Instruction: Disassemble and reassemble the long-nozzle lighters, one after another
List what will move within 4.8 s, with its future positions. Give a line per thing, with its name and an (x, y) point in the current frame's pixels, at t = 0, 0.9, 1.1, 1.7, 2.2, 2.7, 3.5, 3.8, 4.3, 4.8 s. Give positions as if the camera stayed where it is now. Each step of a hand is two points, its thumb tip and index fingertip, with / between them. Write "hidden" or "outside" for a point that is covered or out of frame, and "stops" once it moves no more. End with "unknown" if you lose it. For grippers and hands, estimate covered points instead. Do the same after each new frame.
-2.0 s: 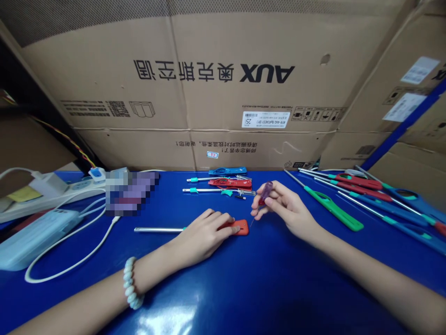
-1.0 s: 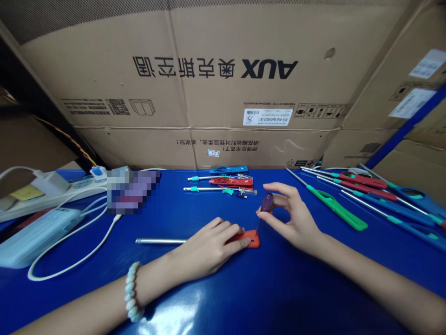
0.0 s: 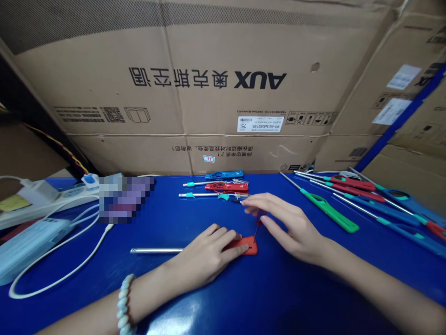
orange long-nozzle lighter: (231, 246) (231, 243) (231, 242) (230, 242) (230, 243) (230, 242) (233, 243) (232, 242) (232, 242) (231, 235)
left hand: (236, 255)/(250, 247) (235, 251)/(250, 243) (236, 251)/(250, 243) (234, 252)/(250, 242) (230, 252)/(250, 242) (231, 251)/(250, 242) (231, 249)/(244, 244) (231, 249)/(244, 243) (231, 250)/(244, 243) (230, 241)/(242, 234)

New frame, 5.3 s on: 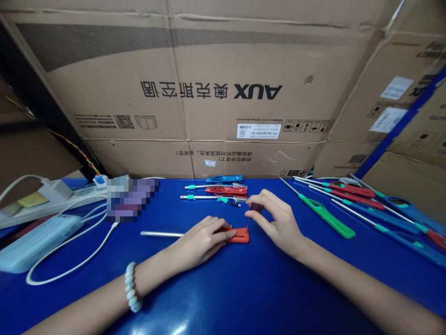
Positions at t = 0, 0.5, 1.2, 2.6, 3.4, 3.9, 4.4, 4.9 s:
orange long-nozzle lighter: (227, 235) (224, 234) (213, 233) (309, 219) (307, 209) stops
small purple screwdriver: (252, 211) (261, 197) (254, 196) (255, 192) stops
red lighter shell half: (228, 189) (228, 189) (228, 189) (228, 189) (229, 188) (231, 190) (230, 208) (230, 205)
red lighter shell half: (226, 193) (226, 193) (226, 193) (226, 193) (226, 191) (228, 193) (223, 214) (224, 222)
metal nozzle tube with wired igniter: (203, 197) (203, 197) (203, 197) (202, 197) (202, 196) (203, 196) (198, 219) (194, 231)
teal plastic trigger: (224, 199) (224, 199) (224, 199) (224, 199) (224, 199) (222, 200) (221, 226) (220, 240)
left hand: (227, 241)/(238, 237) (217, 243)/(240, 234) (199, 239)/(216, 229) (193, 204)/(202, 196) (215, 202)/(223, 192) (220, 200)/(219, 196) (213, 222)/(218, 218) (207, 226)/(214, 220)
right hand: (249, 211)/(246, 207) (263, 195)/(261, 189) (262, 205)/(259, 208) (297, 205)/(299, 205) (236, 194)/(235, 190) (241, 197)/(239, 192) (244, 215)/(240, 210) (245, 211)/(244, 205)

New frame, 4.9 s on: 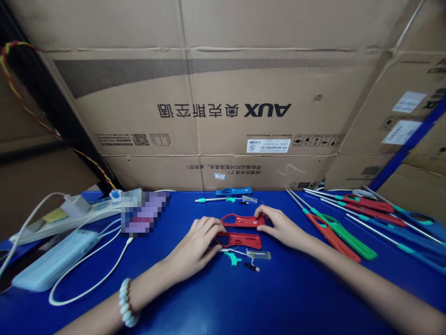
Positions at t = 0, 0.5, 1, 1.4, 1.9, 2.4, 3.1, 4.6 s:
red lighter shell half: (238, 240) (231, 233) (220, 231) (232, 233) (236, 234) stops
clear gas tank: (260, 254) (260, 254) (260, 254) (260, 254) (260, 254) (259, 252) (259, 230) (263, 255)
left hand: (221, 244)/(227, 237) (217, 235)/(220, 237) (204, 232)/(204, 237) (218, 238)/(217, 243) (224, 245)/(231, 246) (253, 218)/(255, 223) (244, 226)/(242, 229) (249, 248)/(245, 259)
right hand: (257, 226)/(256, 221) (258, 221)/(254, 222) (261, 222)/(260, 227) (269, 212)/(268, 217) (264, 228)/(265, 234) (266, 257)/(268, 255) (264, 234)/(260, 232) (251, 250)/(253, 257)

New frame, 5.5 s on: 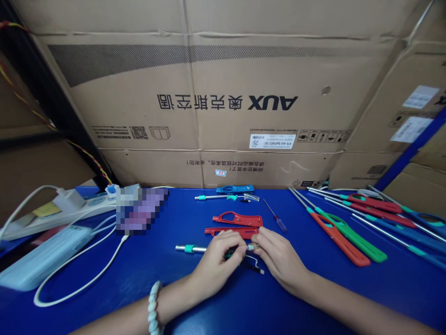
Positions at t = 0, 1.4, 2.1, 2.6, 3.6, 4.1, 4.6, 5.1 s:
clear gas tank: (256, 246) (257, 254) (259, 261) (257, 255) (257, 250) (256, 248) (265, 231) (273, 223)
left hand: (248, 245)/(240, 261) (243, 250)/(243, 263) (246, 255)/(245, 269) (246, 251)/(242, 265) (247, 249)/(245, 251) (247, 249)/(244, 253) (244, 241)/(245, 245) (253, 244)/(251, 254)
right hand: (256, 245)/(251, 248) (253, 253)/(258, 259) (256, 259)/(262, 266) (256, 255)/(261, 263) (254, 253)/(256, 257) (254, 252)/(253, 255) (261, 234)/(260, 231) (270, 225)/(269, 225)

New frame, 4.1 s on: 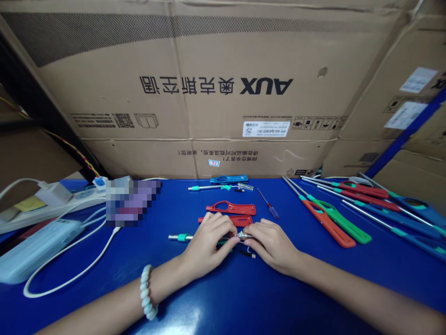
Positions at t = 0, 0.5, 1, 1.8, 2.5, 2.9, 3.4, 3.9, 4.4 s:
metal nozzle tube with wired igniter: (194, 238) (189, 240) (189, 240) (189, 240) (189, 240) (189, 240) (185, 241) stops
clear gas tank: (248, 235) (256, 219) (264, 211) (252, 228) (250, 229) (250, 231) (249, 232) stops
left hand: (238, 236)/(235, 240) (236, 229)/(237, 233) (245, 231)/(243, 241) (236, 226)/(238, 234) (237, 228)/(236, 237) (237, 228)/(235, 237) (235, 230)/(235, 238) stops
right hand: (245, 239)/(244, 242) (253, 222)/(252, 219) (262, 213)/(260, 213) (250, 231)/(248, 229) (249, 233)/(246, 230) (248, 234)/(246, 231) (248, 236)/(244, 231) stops

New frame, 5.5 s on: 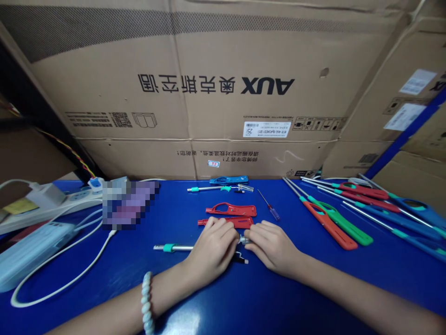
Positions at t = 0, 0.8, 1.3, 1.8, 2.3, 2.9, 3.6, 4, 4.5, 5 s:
red lighter shell half: (231, 221) (232, 234) (228, 238) stops
metal nozzle tube with wired igniter: (185, 248) (196, 245) (194, 249) (196, 239) stops
clear gas tank: (248, 240) (250, 237) (250, 238) (254, 230) (255, 226) (254, 222) (252, 225) (251, 229) stops
left hand: (236, 237)/(236, 247) (213, 242)/(215, 245) (206, 250)/(210, 252) (208, 239)/(211, 242) (208, 239)/(209, 237) (212, 235)/(212, 236) (214, 235)/(213, 236) (213, 236)/(213, 238) stops
right hand: (247, 243)/(244, 241) (247, 240)/(248, 241) (249, 242)/(249, 242) (252, 233)/(251, 234) (254, 228)/(251, 228) (255, 225)/(251, 226) (252, 227)/(250, 231) (250, 230)/(250, 235) (250, 233)/(251, 238) (249, 234)/(251, 239)

